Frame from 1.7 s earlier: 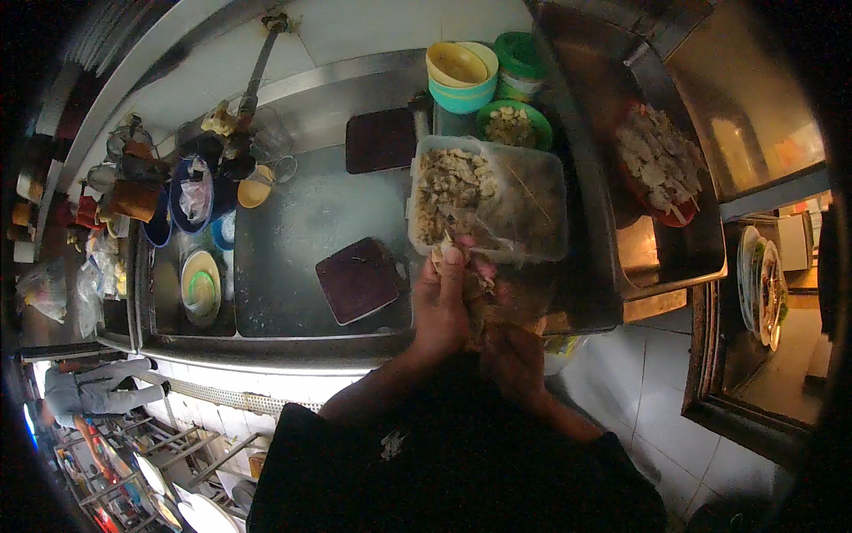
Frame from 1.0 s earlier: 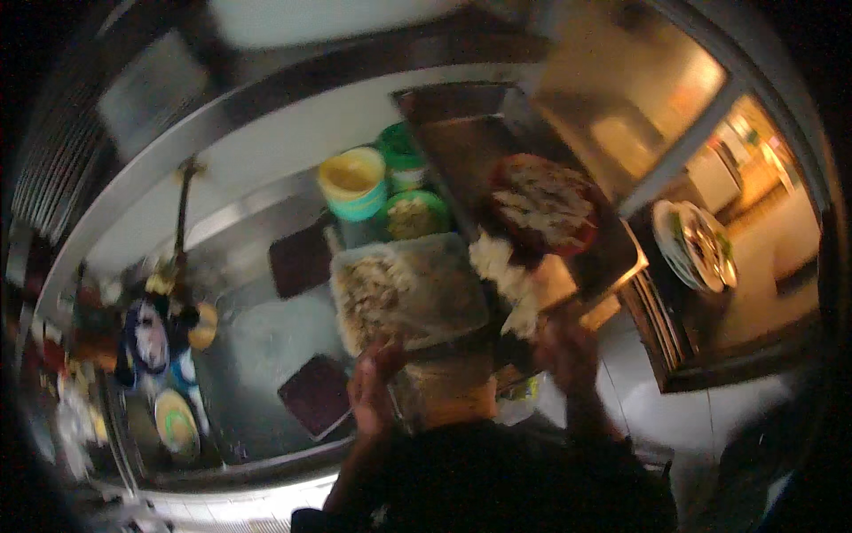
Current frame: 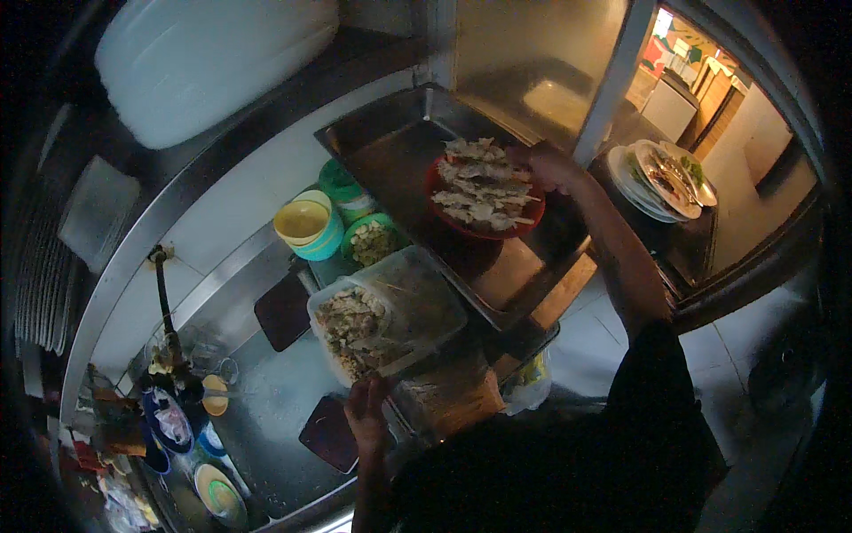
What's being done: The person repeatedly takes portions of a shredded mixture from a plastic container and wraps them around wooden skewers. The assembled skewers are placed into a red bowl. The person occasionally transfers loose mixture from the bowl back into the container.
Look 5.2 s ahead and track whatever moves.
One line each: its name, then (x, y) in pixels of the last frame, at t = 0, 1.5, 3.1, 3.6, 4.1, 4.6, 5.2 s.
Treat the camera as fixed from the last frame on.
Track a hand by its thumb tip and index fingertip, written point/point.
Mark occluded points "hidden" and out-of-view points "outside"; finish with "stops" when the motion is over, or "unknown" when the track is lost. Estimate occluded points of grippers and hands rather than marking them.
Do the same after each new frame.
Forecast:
red plastic bowl: (486, 195) (486, 195) (340, 345) (327, 380) (308, 416) (306, 418) (320, 417)
wooden skewer with pale meat: hidden hidden hidden (302, 369) (357, 270) hidden hidden
left hand: (372, 387)/(377, 380) (367, 393)/(364, 385) (278, 387)/(294, 350) (290, 416)/(303, 389) (276, 454)/(283, 427) (276, 458)/(281, 431) (282, 451)/(292, 425)
right hand: (508, 154)/(527, 167) (524, 154)/(529, 155) (399, 350)/(396, 340) (319, 379)/(303, 350) (371, 283)/(371, 276) (352, 326)/(347, 308) (317, 392)/(306, 376)

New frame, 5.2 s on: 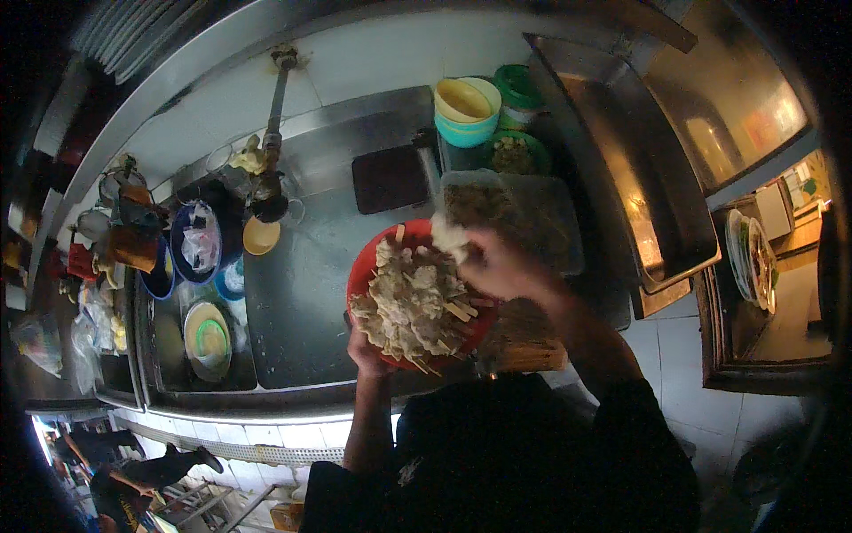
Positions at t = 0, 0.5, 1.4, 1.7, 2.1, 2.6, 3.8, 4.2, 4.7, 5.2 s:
red plastic bowl: (421, 294) (421, 290) (419, 293) (426, 296) (413, 293) (428, 292) (420, 290) (421, 280) (410, 276) (408, 273)
wooden skewer with pale meat: hidden hidden hidden hidden (417, 260) (443, 252) (499, 215) hidden hidden hidden
left hand: (351, 317)/(374, 291) (353, 317)/(374, 288) (351, 320)/(375, 292) (356, 317)/(380, 289) (341, 333)/(360, 297) (352, 314)/(377, 286) (343, 323)/(368, 290) (346, 315)/(370, 282) (340, 312)/(364, 280) (336, 309)/(358, 276)
right hand: (461, 266)/(450, 243) (458, 306)/(452, 280) (474, 283)/(458, 255) (484, 285)/(457, 279) (529, 221)/(530, 203) (479, 237)/(477, 226) (521, 202)/(520, 195) (435, 307)/(423, 284) (480, 255)/(485, 218) (497, 244)/(491, 208)

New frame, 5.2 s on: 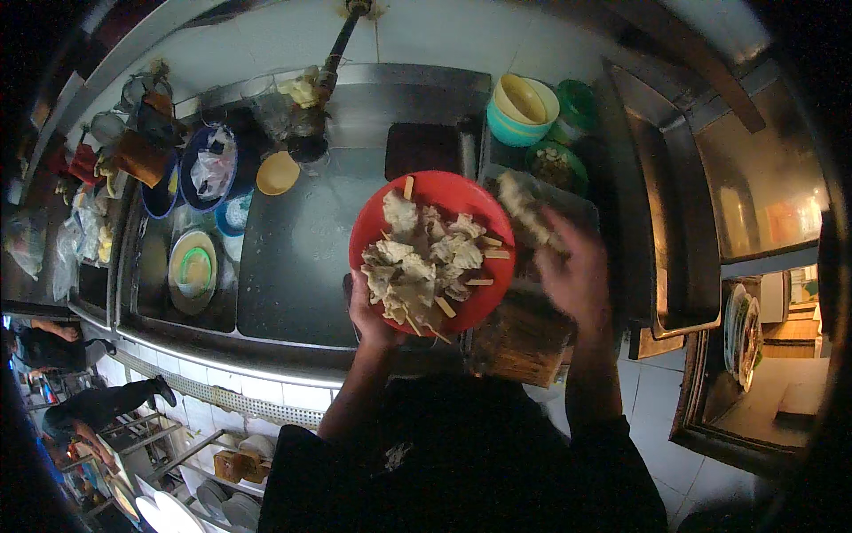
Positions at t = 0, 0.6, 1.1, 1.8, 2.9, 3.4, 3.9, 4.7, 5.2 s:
red plastic bowl: (431, 253) (433, 250) (429, 250) (414, 257) (426, 278) (431, 262) (428, 263) (422, 259) (430, 263)
wooden skewer with pale meat: hidden hidden hidden hidden hidden hidden (432, 293) (432, 293) (495, 220)
left hand: (352, 270)/(382, 242) (358, 277)/(379, 252) (357, 280)/(377, 260) (342, 286)/(364, 263) (349, 280)/(379, 261) (354, 270)/(380, 250) (346, 274)/(371, 250) (339, 278)/(365, 253) (351, 272)/(384, 248)
right hand: (536, 248)/(540, 212) (513, 261)/(504, 243) (448, 270)/(451, 246) (516, 231)/(520, 211) (473, 238)/(452, 211) (464, 290)/(460, 249) (516, 238)/(527, 205) (484, 275)/(484, 232) (505, 249)/(513, 205)

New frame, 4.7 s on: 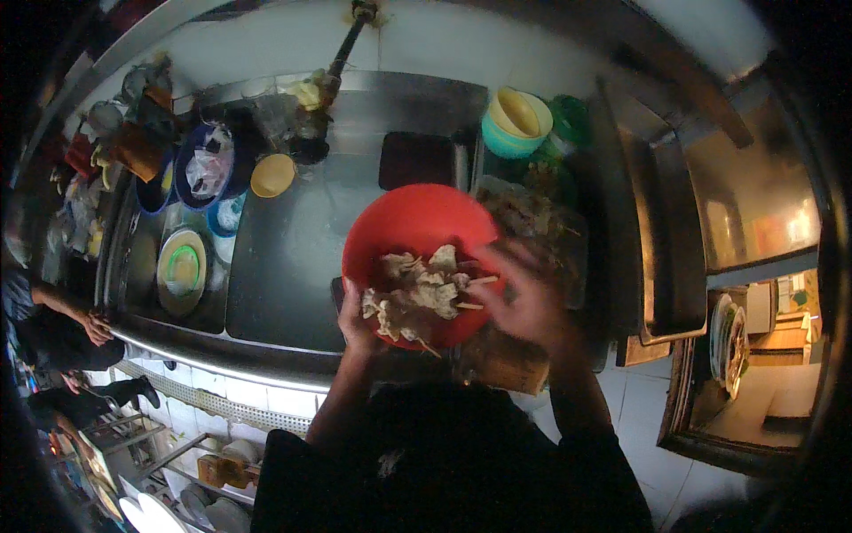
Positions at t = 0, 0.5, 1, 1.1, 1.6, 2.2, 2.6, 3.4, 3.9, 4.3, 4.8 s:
red plastic bowl: (425, 266) (432, 271) (429, 266) (426, 265) (425, 267) (421, 275) (420, 281) (430, 272) (472, 238) (493, 241) (378, 247)
wooden skewer with pale meat: (434, 296) (499, 230) hidden hidden hidden hidden hidden hidden hidden hidden hidden
wooden skewer with pale meat: hidden (456, 286) (447, 295) (458, 277) (573, 198) hidden hidden hidden hidden hidden hidden
bunch of meat skewers: hidden hidden hidden hidden hidden (526, 227) (513, 219) (534, 221) (543, 204) (499, 253) (403, 275)
left hand: (343, 284)/(368, 260) (355, 278)/(386, 256) (351, 278)/(384, 253) (349, 278)/(382, 253) (339, 278)/(373, 254) (339, 287)/(366, 262) (353, 285)/(378, 267) (360, 273)/(390, 252) (410, 208)/(442, 202) (412, 220)/(451, 200) (297, 249)/(327, 225)
right hand: (486, 283)/(488, 241) (507, 258)/(516, 216) (474, 291)/(459, 263) (491, 285)/(480, 253) (558, 218)/(562, 201) (508, 256)/(514, 206) (504, 234)/(496, 167) (532, 242)/(536, 185) (531, 225)/(536, 157) (492, 234)/(498, 185) (505, 254)/(514, 198)

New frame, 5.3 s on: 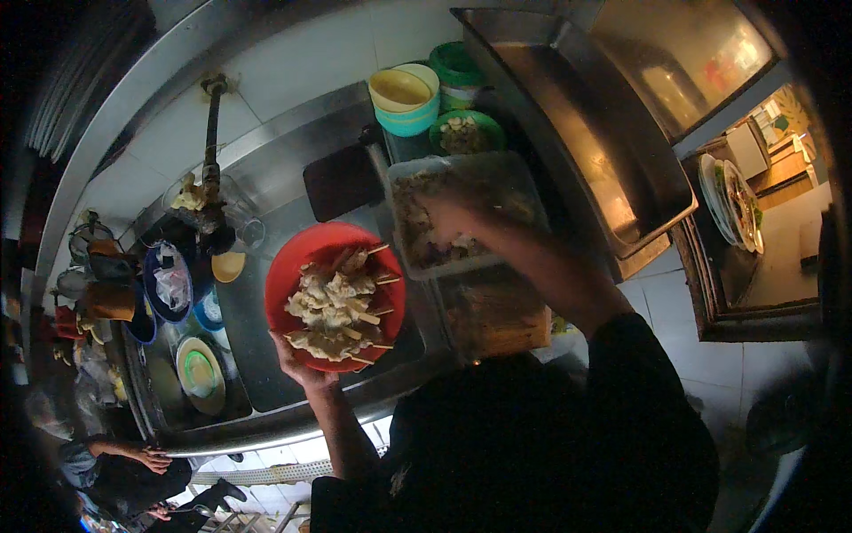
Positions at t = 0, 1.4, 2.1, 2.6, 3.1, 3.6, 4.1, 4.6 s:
red plastic bowl: (334, 297) (392, 293) (354, 285) (574, 75) (606, 136) stops
left hand: (274, 340)/(284, 310) (310, 320)/(334, 285) (273, 310)/(293, 268) (483, 24)/(533, 28) (600, 92)/(600, 107) (435, 145)/(435, 140) (426, 198)/(425, 186) (461, 211)/(453, 197)
right hand: (446, 247)/(419, 192) (461, 178)/(452, 157) (469, 183)/(470, 140) (626, 36)/(604, 10) (629, 128)/(629, 113) (586, 191)/(593, 174) (516, 205)/(521, 194) (504, 221)/(509, 210)

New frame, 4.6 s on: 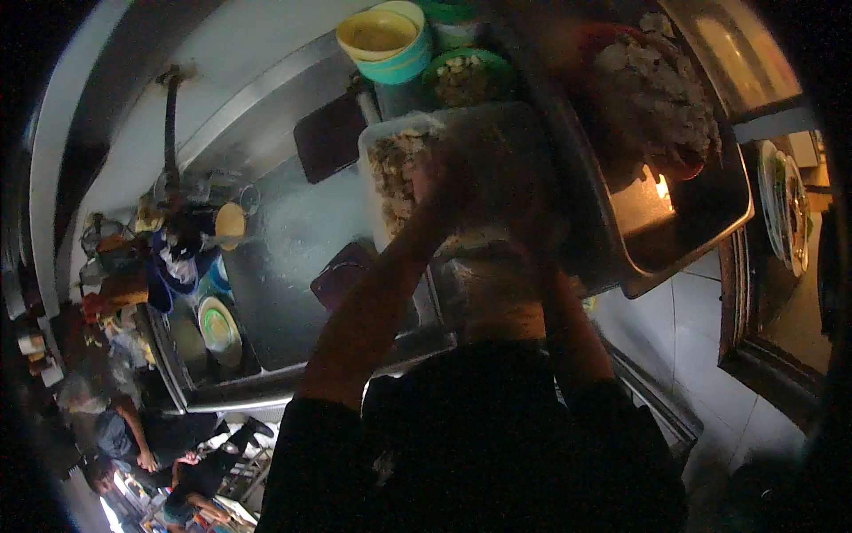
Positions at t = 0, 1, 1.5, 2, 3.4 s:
left hand: (462, 170)/(453, 153) (456, 166)/(449, 155) (417, 196)/(425, 173) (416, 232)/(431, 179) (427, 234)/(452, 212)
right hand: (503, 193)/(512, 178) (503, 197)/(509, 183) (510, 191)/(514, 179) (526, 188)/(529, 178) (503, 188)/(511, 177)

